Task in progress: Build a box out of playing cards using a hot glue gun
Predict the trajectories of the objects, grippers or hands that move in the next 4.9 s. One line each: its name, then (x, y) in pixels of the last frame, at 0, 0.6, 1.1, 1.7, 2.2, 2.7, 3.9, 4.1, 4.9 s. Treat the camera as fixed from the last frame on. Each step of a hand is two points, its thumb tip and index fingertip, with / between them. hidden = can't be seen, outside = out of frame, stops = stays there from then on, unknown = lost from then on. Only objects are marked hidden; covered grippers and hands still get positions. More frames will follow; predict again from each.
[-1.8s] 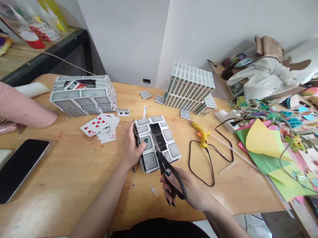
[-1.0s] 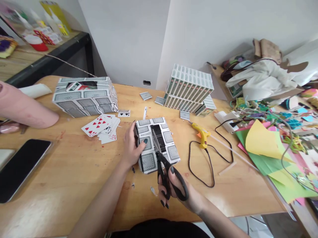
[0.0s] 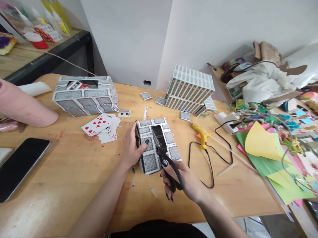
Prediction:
black-handled scissors: (165, 161) (165, 159) (166, 157) (167, 153) (168, 151) (169, 150) (170, 168) (170, 169) (174, 163)
right hand: (163, 162)/(164, 176) (162, 162)/(166, 176) (168, 160)/(167, 174) (169, 152)/(168, 169) (168, 148)/(168, 166) (165, 151)/(170, 165) (168, 171)/(171, 183) (166, 171)/(171, 184) (186, 161)/(176, 180)

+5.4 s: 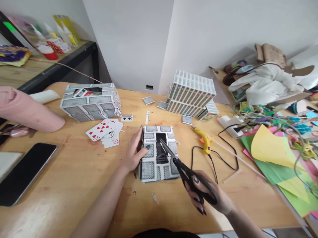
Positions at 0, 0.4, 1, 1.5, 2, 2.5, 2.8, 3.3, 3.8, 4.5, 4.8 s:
flat playing-card box with black slot: (160, 153) (156, 155) (154, 156) (154, 156) (154, 156) (154, 156) (154, 156) (162, 158) (164, 158) (165, 152) (166, 138)
black-handled scissors: (185, 172) (187, 162) (188, 161) (189, 161) (191, 162) (191, 167) (197, 162) (163, 133) (161, 131) (187, 146) (185, 163)
left hand: (148, 147)/(143, 128) (148, 141)/(151, 130) (149, 140)/(153, 130) (148, 140)/(153, 130) (148, 140)/(153, 130) (149, 140)/(153, 130) (149, 140)/(153, 130) (149, 149)/(147, 136) (149, 149)/(148, 137) (150, 147)/(146, 136) (151, 133)/(146, 123)
right hand: (192, 180)/(190, 188) (190, 174)/(199, 178) (189, 171)/(198, 175) (193, 173)/(203, 176) (194, 172)/(205, 176) (189, 178)/(205, 178) (194, 174)/(205, 178) (164, 147)/(170, 148) (164, 145)/(167, 143) (183, 153)/(185, 164) (187, 170)/(185, 179)

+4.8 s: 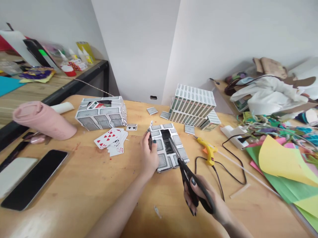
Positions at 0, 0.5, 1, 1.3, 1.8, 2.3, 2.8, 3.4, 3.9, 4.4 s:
black-handled scissors: (187, 173) (185, 170) (184, 168) (181, 168) (180, 166) (180, 165) (179, 165) (180, 165) (192, 162) (183, 162)
right hand: (188, 180)/(188, 190) (185, 171)/(185, 184) (180, 167)/(179, 182) (172, 168)/(175, 183) (170, 175)/(184, 187) (170, 176)/(184, 185) (171, 179)/(184, 185) (171, 176)/(181, 185) (188, 167)/(187, 183) (173, 168)/(178, 175)

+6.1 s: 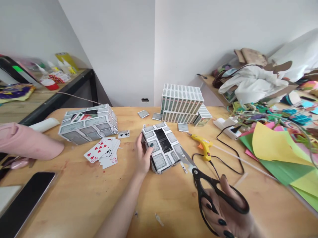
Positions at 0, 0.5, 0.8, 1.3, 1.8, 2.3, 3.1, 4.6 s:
flat playing-card box with black slot: (162, 147) (161, 151) (153, 157) (153, 157) (153, 159) (153, 159) (153, 160) (152, 163)
black-handled scissors: (204, 184) (192, 159) (183, 159) (186, 159) (186, 159) (182, 157) (186, 157) (186, 157)
left hand: (152, 147)/(141, 134) (149, 149)/(137, 135) (139, 168)/(126, 155) (136, 149)/(134, 136) (135, 155)/(133, 140) (136, 157)/(132, 141) (138, 157)/(134, 140) (130, 150)/(132, 144)
right hand: (221, 176)/(208, 206) (191, 165)/(195, 170) (189, 159)/(186, 158) (171, 152)/(175, 141) (178, 152)/(178, 145) (185, 156)/(182, 151) (173, 163)/(171, 154) (178, 164)/(174, 153)

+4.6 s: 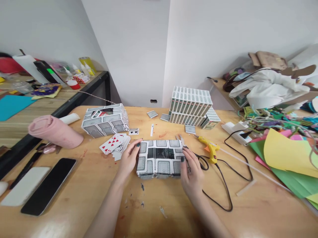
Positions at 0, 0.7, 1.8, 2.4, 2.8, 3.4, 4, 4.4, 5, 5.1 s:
flat playing-card box with black slot: (160, 159) (160, 158) (162, 156) (164, 153) (157, 148) (158, 147) (159, 147) (164, 148) (164, 151) (164, 151)
left hand: (140, 145)/(142, 140) (147, 155)/(151, 152) (141, 149)/(142, 139) (142, 167)/(140, 137) (131, 146)/(135, 135) (132, 154)/(133, 136) (135, 153)/(135, 135) (139, 158)/(140, 138) (143, 154)/(140, 148) (140, 154)/(141, 149)
right hand: (184, 162)/(181, 151) (177, 163)/(172, 153) (189, 154)/(184, 156) (196, 153)/(186, 149) (184, 161)/(184, 146) (180, 163)/(184, 144) (181, 162)/(184, 143) (179, 161)/(184, 146) (173, 167)/(185, 149) (173, 167)/(185, 149)

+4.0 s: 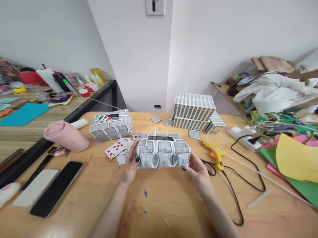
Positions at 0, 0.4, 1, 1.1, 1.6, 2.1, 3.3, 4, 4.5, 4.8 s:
flat playing-card box with black slot: (162, 151) (167, 153) (167, 156) (167, 156) (166, 156) (166, 156) (167, 156) (165, 154) (165, 158) (164, 159)
yellow hot glue gun: (217, 153) (217, 153) (217, 153) (217, 153) (217, 153) (217, 153) (217, 153) (217, 153) (218, 152) (206, 155)
left hand: (138, 157)/(139, 140) (142, 162)/(144, 142) (146, 158)/(144, 152) (143, 158)/(144, 154) (142, 157)/(144, 152) (140, 157)/(143, 151) (150, 155)/(142, 144) (152, 160)/(147, 145) (144, 158)/(143, 159) (145, 157)/(144, 152)
right hand: (184, 167)/(187, 148) (183, 167)/(188, 151) (176, 172)/(188, 154) (176, 172)/(189, 154) (177, 171)/(188, 155) (177, 172)/(189, 155) (188, 161)/(187, 151) (211, 157)/(212, 151) (209, 151)/(225, 156) unknown

